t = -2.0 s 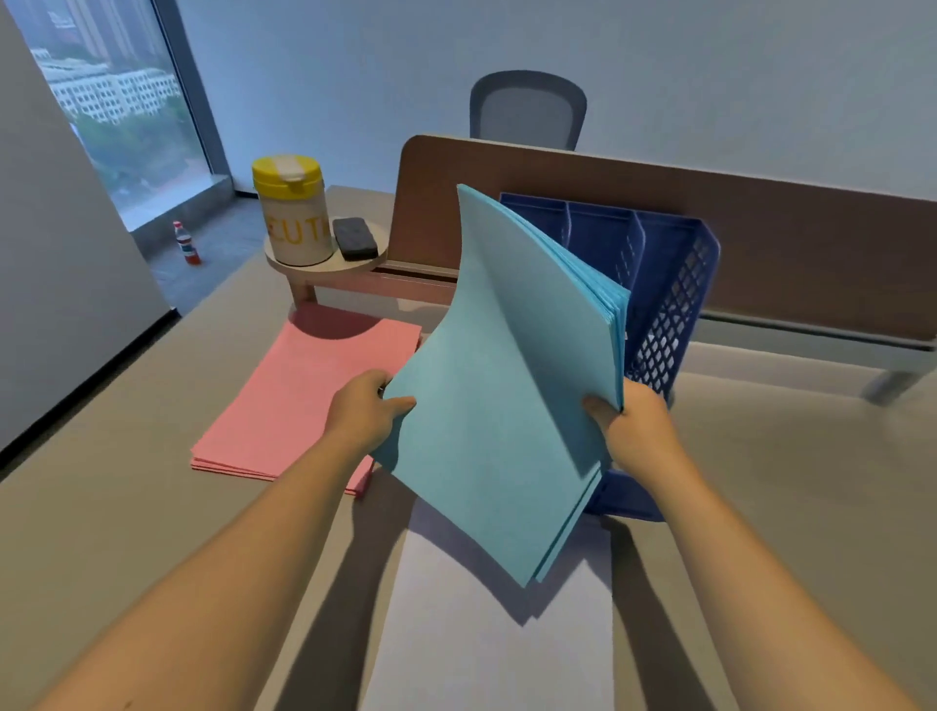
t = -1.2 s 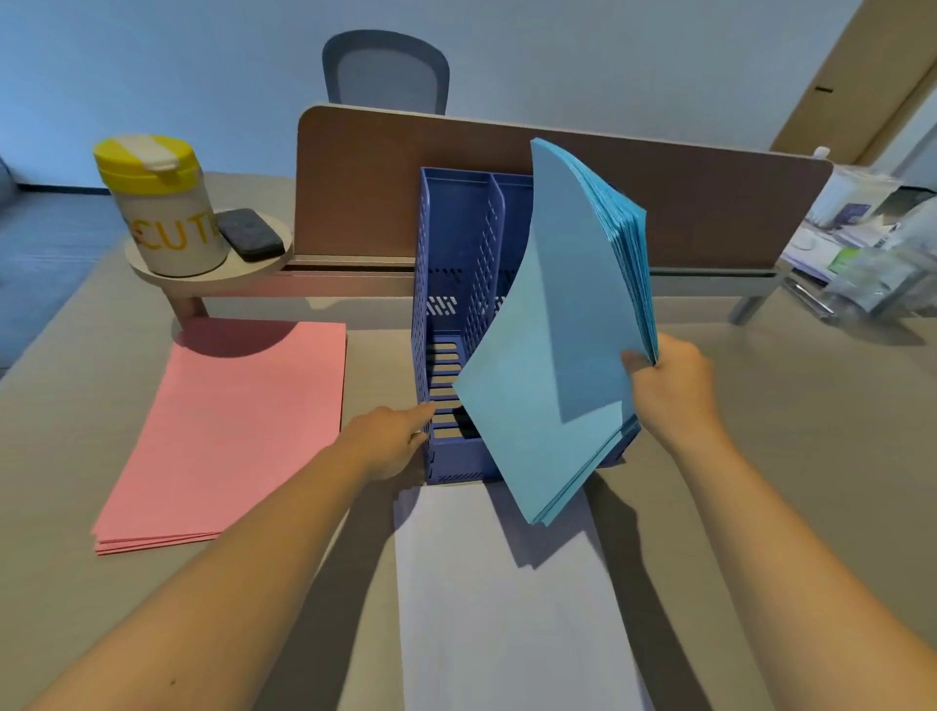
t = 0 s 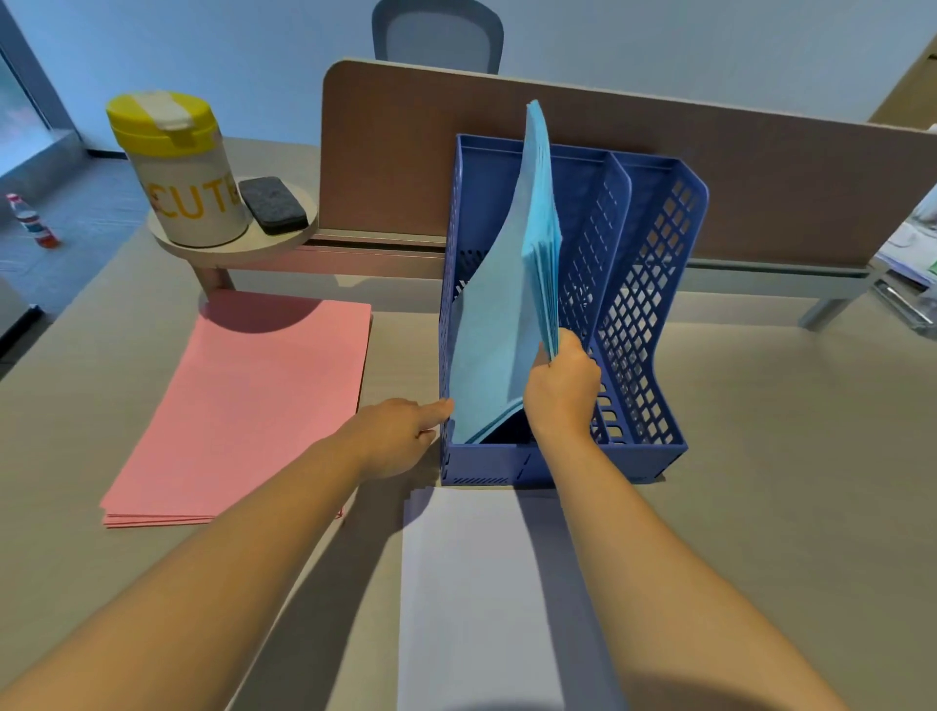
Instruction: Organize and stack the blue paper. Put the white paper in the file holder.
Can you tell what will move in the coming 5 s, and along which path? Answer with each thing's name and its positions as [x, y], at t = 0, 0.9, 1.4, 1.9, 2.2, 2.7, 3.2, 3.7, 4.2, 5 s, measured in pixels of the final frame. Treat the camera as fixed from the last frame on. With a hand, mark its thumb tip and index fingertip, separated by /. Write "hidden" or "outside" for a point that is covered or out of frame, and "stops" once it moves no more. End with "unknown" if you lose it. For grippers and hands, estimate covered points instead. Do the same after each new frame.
stack of blue paper: [512, 293] [494, 327] [570, 350] stops
stack of white paper: [501, 616] [501, 616] [501, 616] [501, 616] [482, 666] [474, 663] [496, 541] [529, 447] [533, 457] [561, 462]
left hand: [428, 423]/[450, 392] [426, 444]/[437, 397] [439, 628]/[418, 552] [429, 677]/[405, 580] [395, 669]/[380, 666] [396, 629]/[355, 602] [406, 514]/[401, 481] [457, 468]/[446, 416] [484, 522]/[460, 457] [531, 446]/[502, 404]
right hand: [552, 347]/[548, 342] [503, 382]/[512, 358] [592, 557]/[603, 509] [596, 656]/[629, 625] [567, 665]/[589, 642] [561, 636]/[563, 613] [594, 562]/[591, 516] [633, 480]/[663, 458] [625, 510]/[627, 485] [735, 492]/[701, 489]

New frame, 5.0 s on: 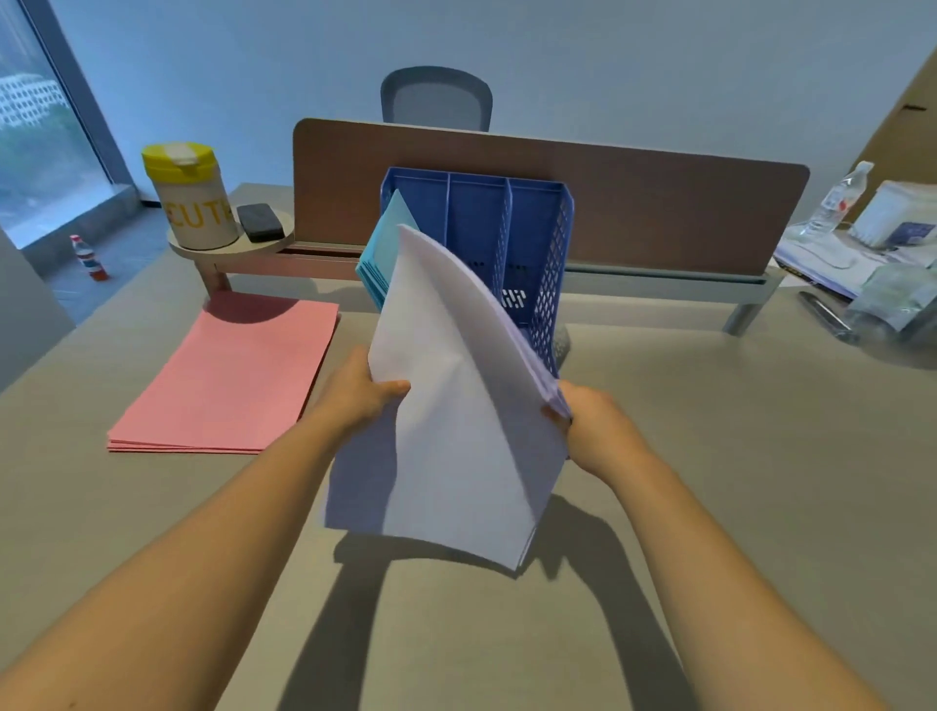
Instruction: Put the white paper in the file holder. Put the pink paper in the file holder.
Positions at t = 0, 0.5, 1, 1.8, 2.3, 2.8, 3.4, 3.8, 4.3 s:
stack of white paper: [451, 403] [537, 401] [546, 335] [497, 264] [470, 289] [457, 302] [446, 325] stops
left hand: [410, 377]/[398, 351] [422, 425]/[410, 385] [412, 427]/[417, 382] [409, 407]/[417, 382] [409, 411]/[422, 375] [408, 415]/[421, 377] [277, 439]/[273, 397] [148, 418]/[148, 402] [151, 416]/[150, 394]
right hand: [552, 406]/[534, 408] [633, 401]/[624, 415] [646, 362]/[632, 382] [550, 325]/[537, 325] [516, 335]/[516, 331] [479, 367]/[489, 317] [412, 407]/[424, 390] [295, 400]/[313, 391] [296, 408]/[326, 405]

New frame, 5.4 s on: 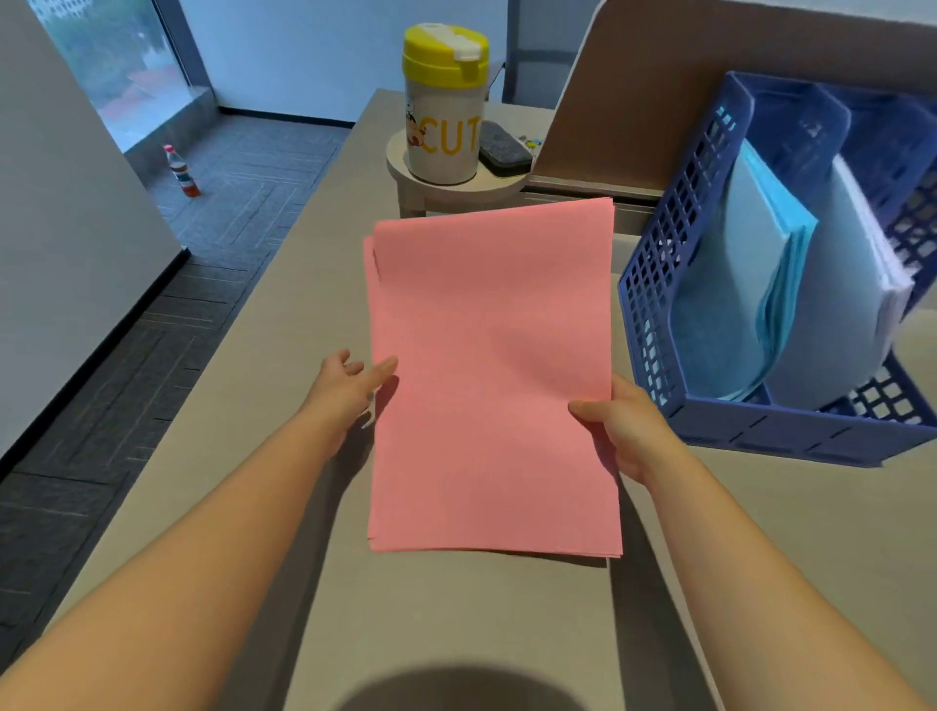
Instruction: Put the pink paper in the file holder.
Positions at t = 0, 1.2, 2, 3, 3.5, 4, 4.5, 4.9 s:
stack of pink paper: [493, 381] [535, 320] [552, 326] outside outside outside outside outside
left hand: [394, 355]/[356, 350] [444, 259]/[443, 232] [466, 347]/[451, 326] [882, 471]/[837, 420] [822, 464]/[812, 392] [834, 453]/[805, 406] [830, 431]/[799, 408] [832, 432]/[805, 406]
right hand: [569, 410]/[562, 373] [619, 295]/[615, 285] [618, 352]/[618, 349] outside outside outside outside outside

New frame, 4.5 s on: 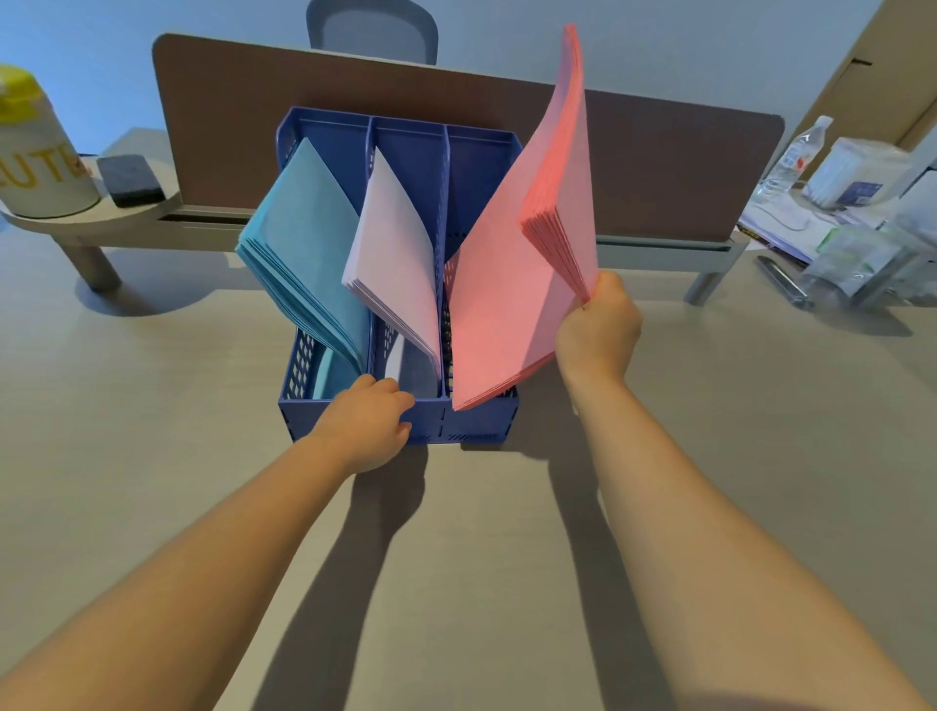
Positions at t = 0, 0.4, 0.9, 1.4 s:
stack of pink paper: [527, 264] [513, 248] [479, 278] [470, 289]
right hand: [595, 295]/[583, 290] [576, 291]/[567, 285] [531, 332]/[517, 300] [488, 353]/[502, 298]

